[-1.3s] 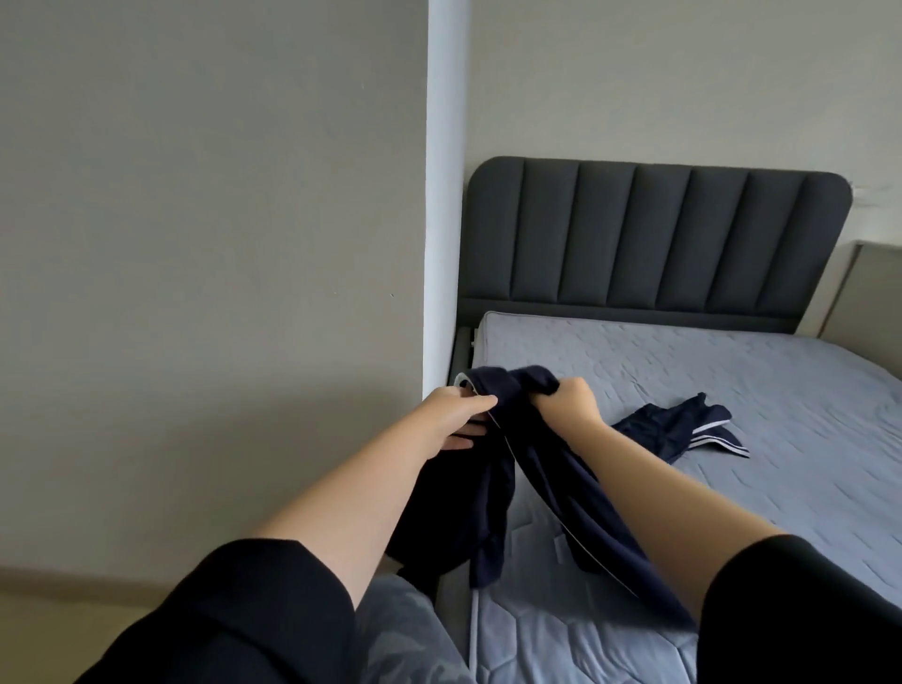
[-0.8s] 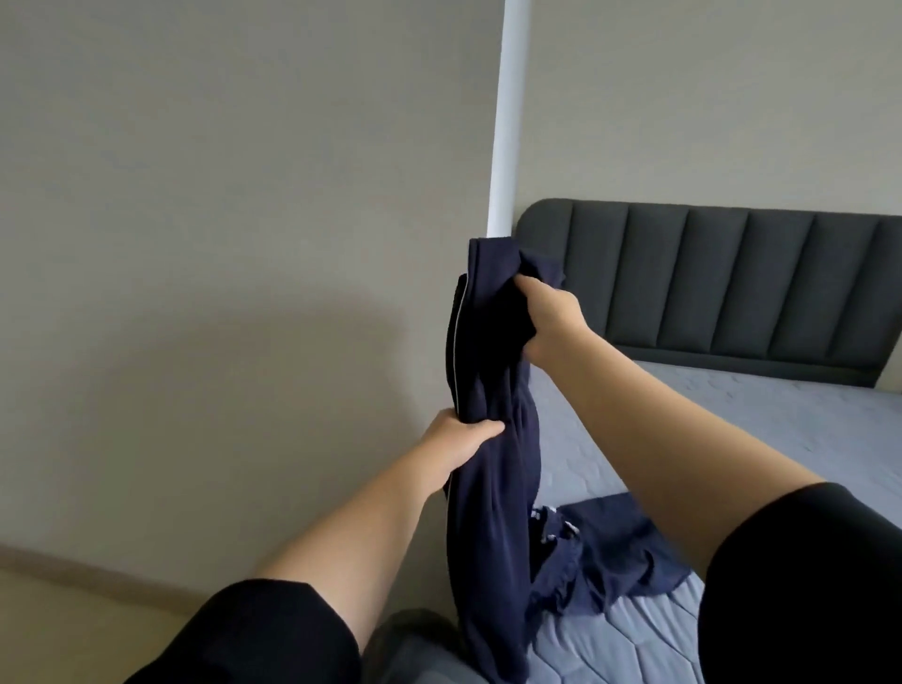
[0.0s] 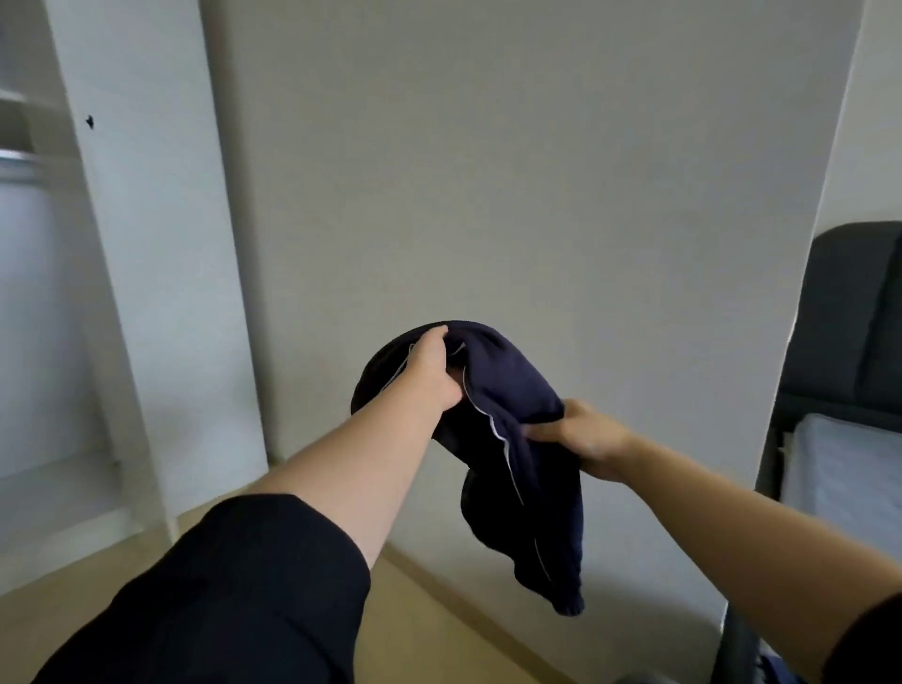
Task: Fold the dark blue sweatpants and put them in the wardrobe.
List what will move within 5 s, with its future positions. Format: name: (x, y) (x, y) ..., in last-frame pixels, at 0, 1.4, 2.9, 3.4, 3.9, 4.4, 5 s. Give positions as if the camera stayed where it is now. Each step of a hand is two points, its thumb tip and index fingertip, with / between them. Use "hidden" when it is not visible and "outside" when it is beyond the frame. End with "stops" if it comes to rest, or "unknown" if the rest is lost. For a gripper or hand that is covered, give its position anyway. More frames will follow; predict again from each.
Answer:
dark blue sweatpants with white side stripes: (500, 409) (541, 450) (533, 424) (534, 445) (543, 457) (551, 458) (562, 445)
left hand: (454, 330)/(470, 334) (490, 322)/(497, 326) (438, 274)/(426, 255) (444, 303)/(452, 297) (515, 304)/(538, 296) (523, 327)/(534, 326) (549, 321)/(543, 296)
right hand: (516, 432)/(512, 423) (588, 319)/(572, 331) (623, 273)/(614, 276) (639, 312)/(606, 307) (563, 342)/(537, 329) (563, 342)/(547, 335) (581, 305)/(600, 289)

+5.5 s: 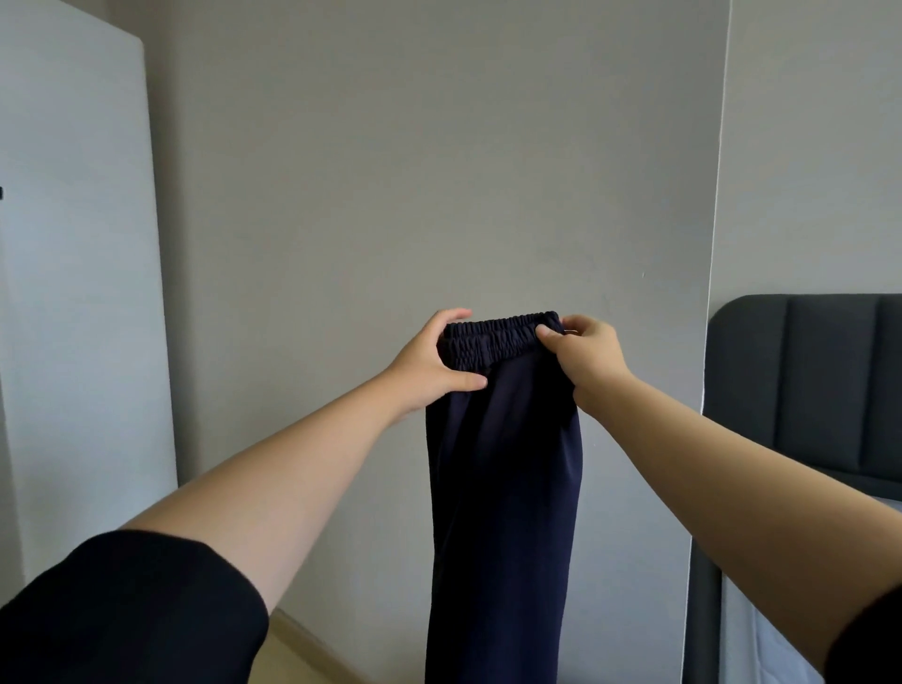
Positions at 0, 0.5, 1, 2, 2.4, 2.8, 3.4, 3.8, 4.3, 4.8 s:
dark blue sweatpants with white side stripes: (500, 508) (532, 517) (516, 529) (525, 527) (527, 485) (591, 424) outside outside outside outside
left hand: (484, 380)/(475, 315) (502, 384)/(503, 378) (502, 384)/(490, 396) (522, 355)/(505, 333) (523, 323)/(529, 326) (587, 229)/(582, 253) outside outside/(885, 17) outside outside/(880, 273)
right hand: (534, 327)/(536, 327) (559, 345)/(555, 352) (538, 403)/(534, 389) (548, 379)/(562, 381) (541, 342)/(553, 360) (647, 268)/(649, 251) outside outside outside outside

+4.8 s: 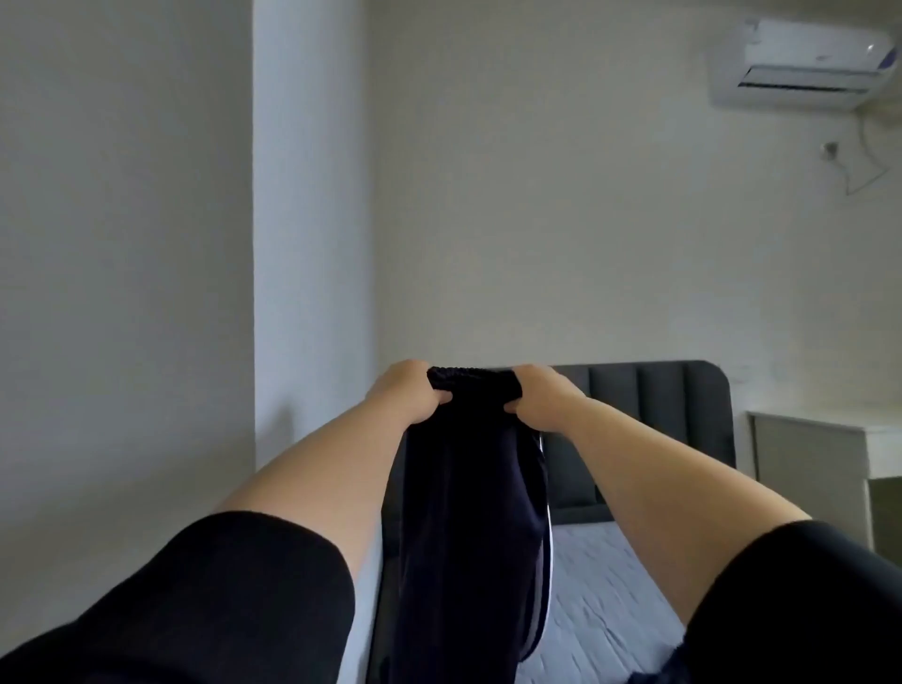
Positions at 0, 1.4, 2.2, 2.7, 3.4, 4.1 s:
dark blue sweatpants with white side stripes: (472, 522) outside outside outside outside outside
left hand: (449, 392)/(435, 393) outside outside outside outside outside
right hand: (507, 405)/(511, 392) outside outside outside outside outside

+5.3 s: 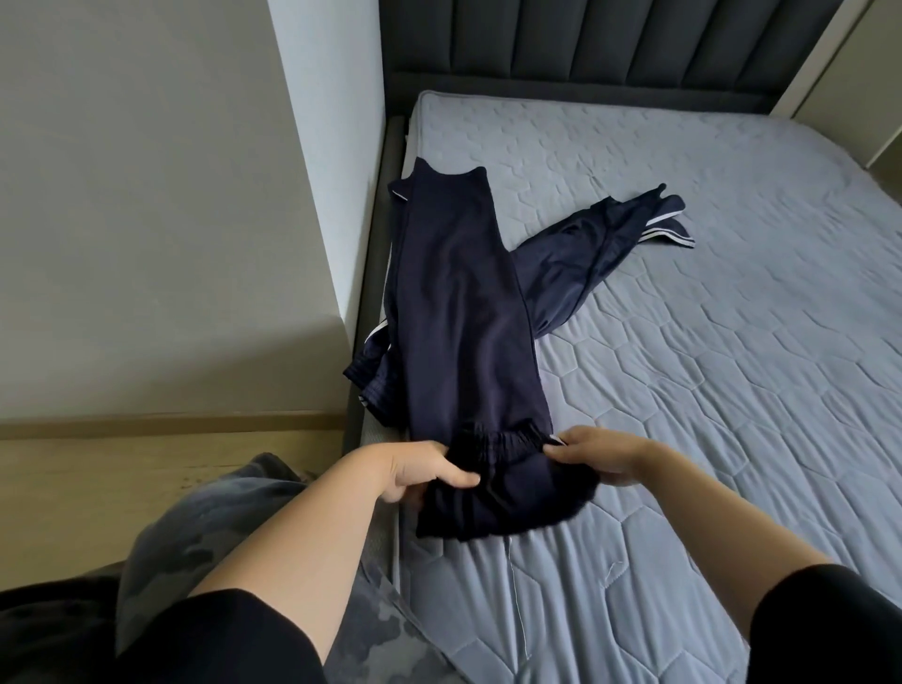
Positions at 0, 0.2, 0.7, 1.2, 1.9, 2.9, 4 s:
dark blue sweatpants with white side stripes: (472, 360) (475, 366) (470, 352) (467, 351) (481, 409) (481, 413) (475, 399)
left hand: (480, 478)/(487, 475) (487, 461)/(499, 469) (430, 424)/(418, 432) (433, 414)/(400, 413) (440, 436)/(409, 395) (457, 478)/(473, 466) (447, 432)/(421, 440)
right hand: (537, 450)/(537, 469) (547, 455)/(545, 477) (523, 389)/(521, 402) (510, 380)/(526, 389) (518, 431)/(528, 380) (555, 564)/(533, 546) (528, 402)/(543, 417)

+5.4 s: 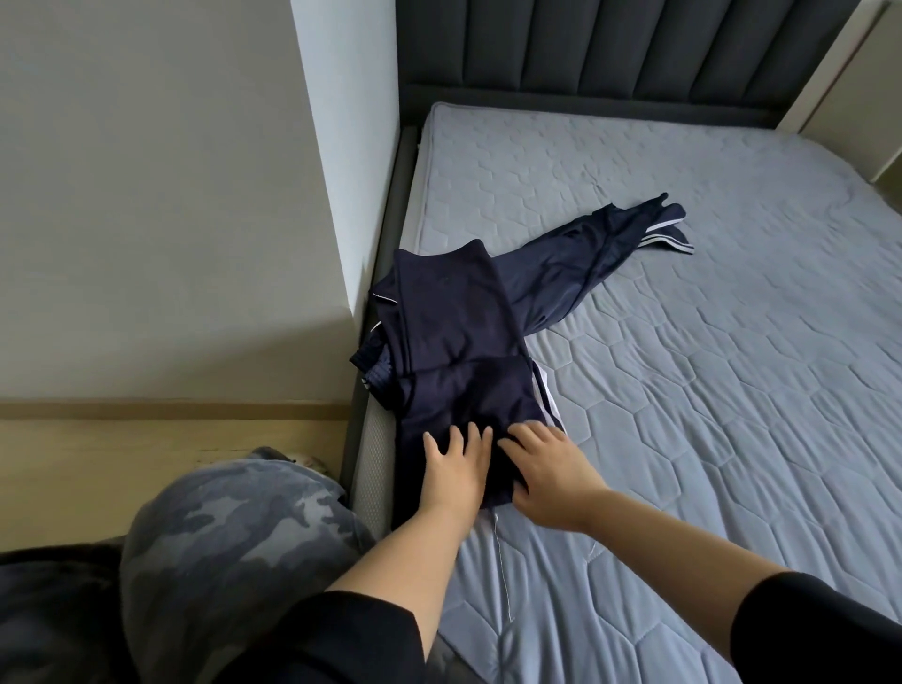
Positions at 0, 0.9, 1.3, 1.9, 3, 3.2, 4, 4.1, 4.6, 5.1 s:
dark blue sweatpants with white side stripes: (465, 381) (462, 314) (431, 110) (492, 122) (492, 178) (475, 51) (484, 359) (478, 372) (494, 444) (489, 397)
left hand: (468, 477)/(483, 419) (433, 342)/(443, 321) outside outside outside outside (420, 406)/(444, 400) (414, 437)/(442, 428) (446, 447)/(472, 442) (441, 368)/(421, 350)
right hand: (521, 489)/(508, 447) (493, 327)/(491, 328) outside outside outside outside (524, 431)/(524, 407) (519, 461)/(523, 431) (558, 461)/(532, 461) (520, 318)/(517, 320)

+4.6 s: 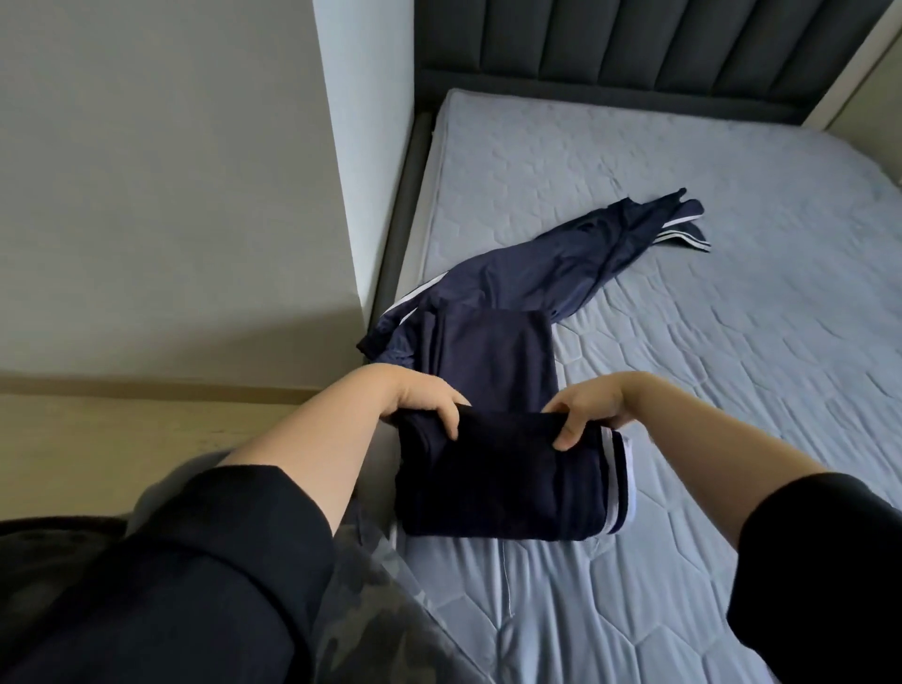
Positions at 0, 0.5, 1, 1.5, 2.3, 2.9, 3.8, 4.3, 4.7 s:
dark blue sweatpants with white side stripes: (500, 437) (496, 390) (489, 392) (539, 283) (497, 395) (494, 392) (504, 404) stops
left hand: (451, 439)/(478, 435) (448, 359)/(428, 340) (437, 350)/(423, 348) (438, 361)/(437, 357) (430, 362)/(426, 369) (412, 377)/(419, 386) (459, 404)/(470, 375) (459, 371)/(450, 360) (439, 326)/(436, 352)
right hand: (564, 457)/(538, 456) (531, 311)/(527, 313) (522, 350)/(522, 378) (551, 243)/(566, 228) (484, 394)/(491, 389) (469, 361)/(461, 356) (571, 436)/(553, 409) (502, 450)/(515, 436) (476, 424)/(505, 437)

